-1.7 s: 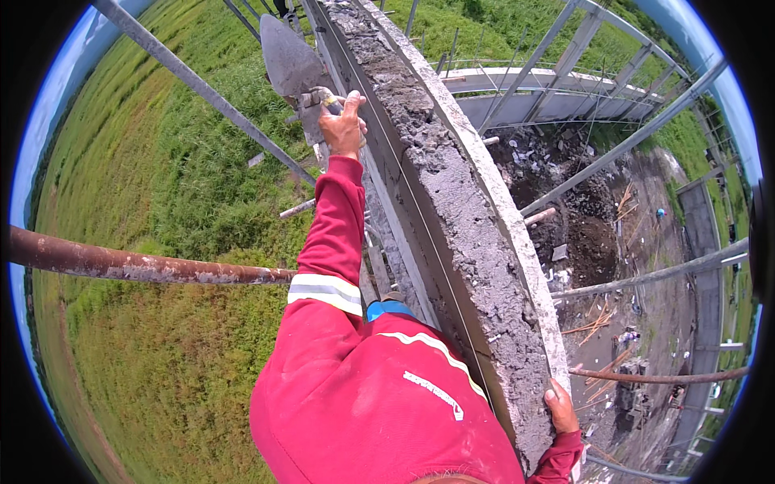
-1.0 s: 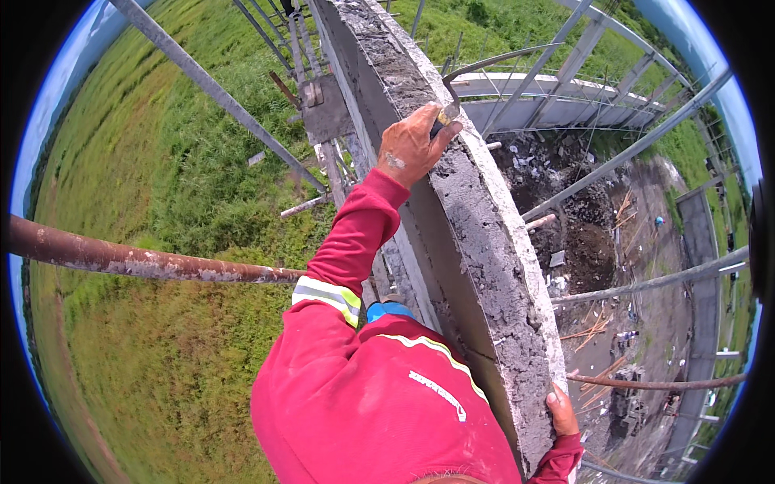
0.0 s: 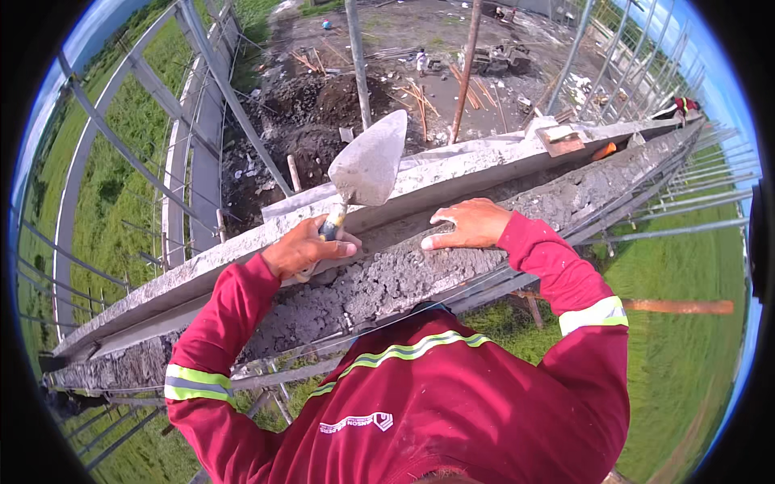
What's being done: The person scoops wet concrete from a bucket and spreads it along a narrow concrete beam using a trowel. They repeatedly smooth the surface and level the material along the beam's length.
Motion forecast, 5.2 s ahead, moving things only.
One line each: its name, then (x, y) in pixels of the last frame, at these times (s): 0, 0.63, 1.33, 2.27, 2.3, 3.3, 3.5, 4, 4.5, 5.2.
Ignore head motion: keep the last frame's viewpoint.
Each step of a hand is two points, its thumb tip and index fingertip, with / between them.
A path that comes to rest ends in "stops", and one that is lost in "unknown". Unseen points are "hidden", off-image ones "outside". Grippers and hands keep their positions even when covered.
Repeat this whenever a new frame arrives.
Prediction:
metal masonry trowel: (361, 173) (395, 184) (385, 195) (377, 188) (376, 188) (470, 161) (478, 158) (465, 167) (449, 172) (505, 152)
left hand: (355, 248)/(355, 242) (362, 265)/(352, 244) (355, 285)/(331, 253) (343, 272)/(323, 244) (341, 272)/(320, 243) (437, 199)/(438, 189) (438, 200)/(439, 190) (428, 205)/(427, 200) (420, 212)/(416, 210) (494, 183)/(479, 185)
right hand: (429, 248)/(440, 221) (416, 247)/(436, 226) (458, 248)/(466, 214) (448, 238)/(459, 211) (446, 238)/(458, 212) (437, 227)/(446, 189) (467, 220)/(474, 176) (708, 293)/(709, 311) (704, 308)/(700, 326) (705, 314)/(701, 323)

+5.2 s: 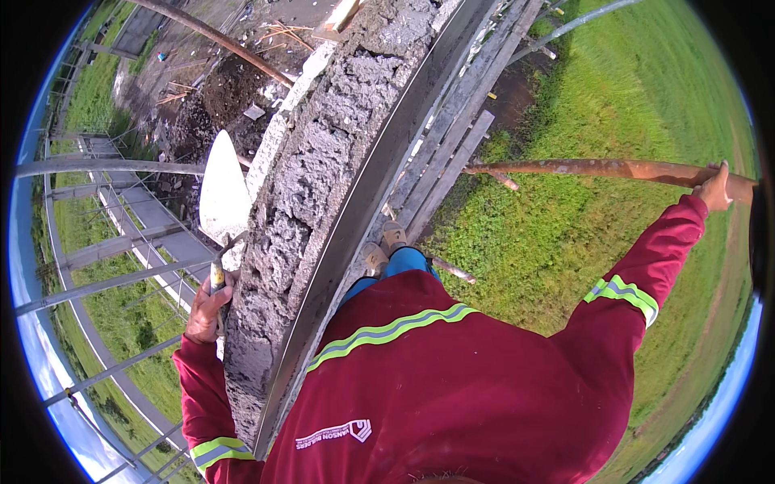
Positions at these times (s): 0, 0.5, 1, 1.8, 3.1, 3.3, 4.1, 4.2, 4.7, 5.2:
metal masonry trowel: (224, 206) (240, 211) (236, 205) (247, 210) hidden hidden outside outside stops
left hand: (225, 290)/(231, 281) (239, 286)/(252, 265) (237, 288)/(244, 276) (239, 297)/(253, 279) (111, 89)/(126, 78) unknown
right hand: (724, 162)/(719, 172) (721, 157)/(719, 171) (721, 162)/(718, 172) (723, 171)/(718, 178) (716, 157)/(714, 168) (717, 157)/(716, 168) (717, 171)/(718, 180) (718, 172)/(718, 181) (719, 178)/(722, 196) unknown

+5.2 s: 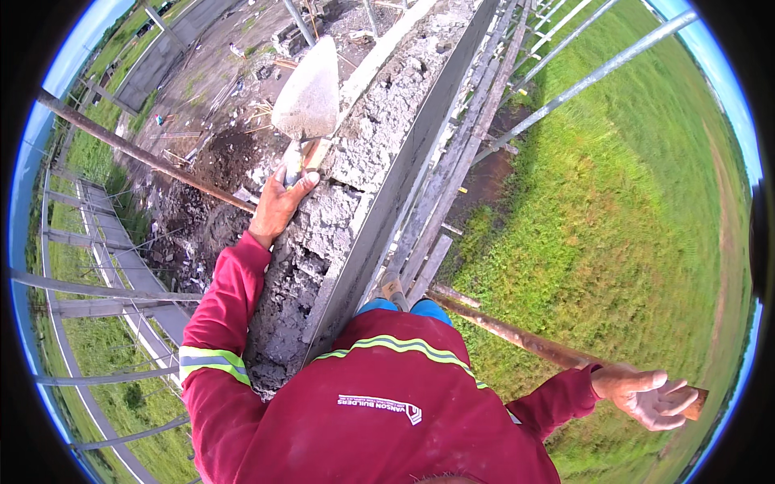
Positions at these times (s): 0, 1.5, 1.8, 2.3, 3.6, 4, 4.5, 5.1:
metal masonry trowel: (305, 106) (241, 263) (240, 269) (243, 267) (250, 271) (250, 272) (247, 266) (248, 259)
left hand: (315, 177)/(307, 166) (253, 304)/(231, 301) (249, 317)/(227, 313) (251, 321)/(227, 313) (255, 324)/(233, 316) (254, 326)/(232, 317) (250, 320)/(233, 313) (251, 307)/(235, 302)
right hand: (670, 369)/(688, 407) (423, 30)/(421, 33) (416, 32)/(418, 37) (413, 33)/(415, 36) (411, 34)/(412, 36) (410, 33)/(410, 37) (406, 36)/(405, 37) (402, 39)/(400, 40)

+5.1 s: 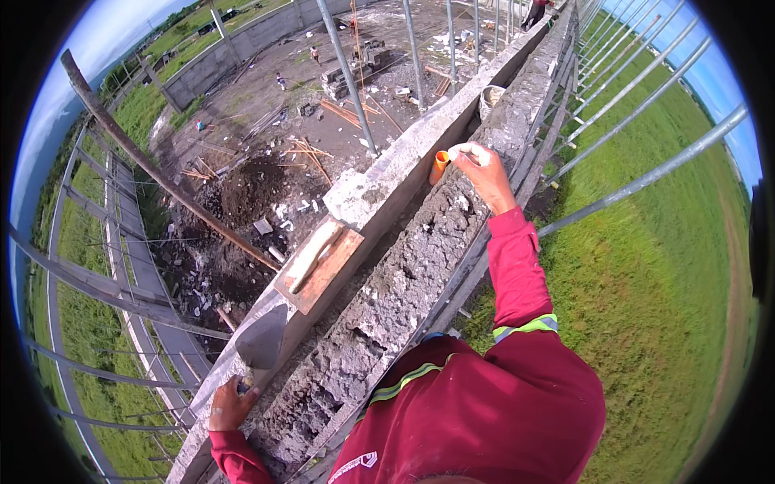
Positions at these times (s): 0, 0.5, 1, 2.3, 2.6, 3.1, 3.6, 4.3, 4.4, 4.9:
left hand: (257, 392)/(242, 380) (264, 370)/(251, 363) (266, 369)/(253, 364) (266, 377)/(253, 373) (263, 385)/(249, 372) (261, 394)/(242, 383) stops
right hand: (454, 157)/(452, 155) (448, 128)/(451, 122) (439, 125)/(442, 117) (477, 126)/(478, 118) (479, 135)/(476, 133) (466, 150)/(465, 150) (456, 154)/(454, 152) (340, 34)/(367, 6) (333, 21)/(364, 2) (339, 26)/(367, 4)

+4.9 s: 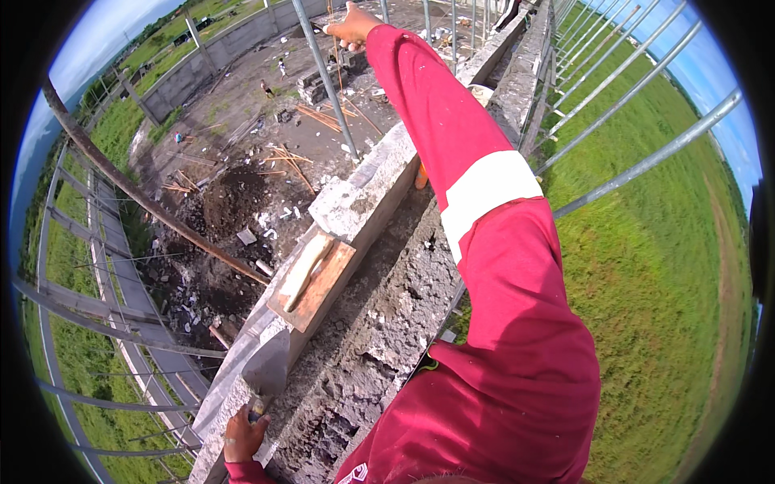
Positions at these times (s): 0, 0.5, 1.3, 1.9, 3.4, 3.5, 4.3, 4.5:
metal masonry trowel: (265, 371) (269, 370) (266, 374) (267, 376) (271, 380) (270, 377) (272, 354) (268, 349)
left hand: (268, 421)/(250, 411) (270, 423)/(252, 412) (270, 423)/(250, 413) (272, 422)/(251, 411) (271, 427)/(255, 418) (268, 427)/(251, 417) (258, 411)/(249, 395) (255, 407)/(248, 392)
right hand: (321, 31)/(350, 7) (327, 99)/(344, 66) (366, 162)/(367, 145) (373, 153)/(375, 139) (372, 160)/(371, 153) (357, 167)/(355, 164) (362, 316)/(365, 283) (358, 310)/(367, 280)

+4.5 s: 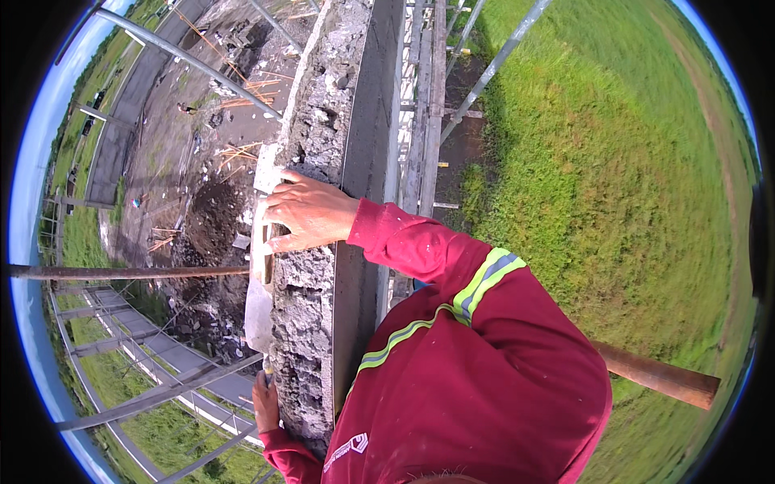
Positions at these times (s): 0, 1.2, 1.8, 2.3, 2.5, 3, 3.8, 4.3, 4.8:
metal masonry trowel: (259, 324) (252, 352) (259, 348) (263, 347) (262, 348) (265, 350) (261, 349) (259, 349) (253, 357)
left hand: (272, 381)/(262, 371) (279, 395)/(265, 394) (287, 396)/(269, 396) (288, 398)/(272, 398) (289, 398)/(272, 398) (292, 399)/(274, 400) (289, 396)/(271, 397) (286, 388)/(277, 391) (282, 381)/(274, 386)
right hand: (271, 250)/(276, 220) (283, 238)/(275, 213) (285, 240)/(279, 211) (289, 241)/(278, 213) (288, 241)/(279, 212) (290, 241)/(279, 211) (288, 240)/(280, 211) (292, 228)/(281, 202) (282, 211)/(279, 191)

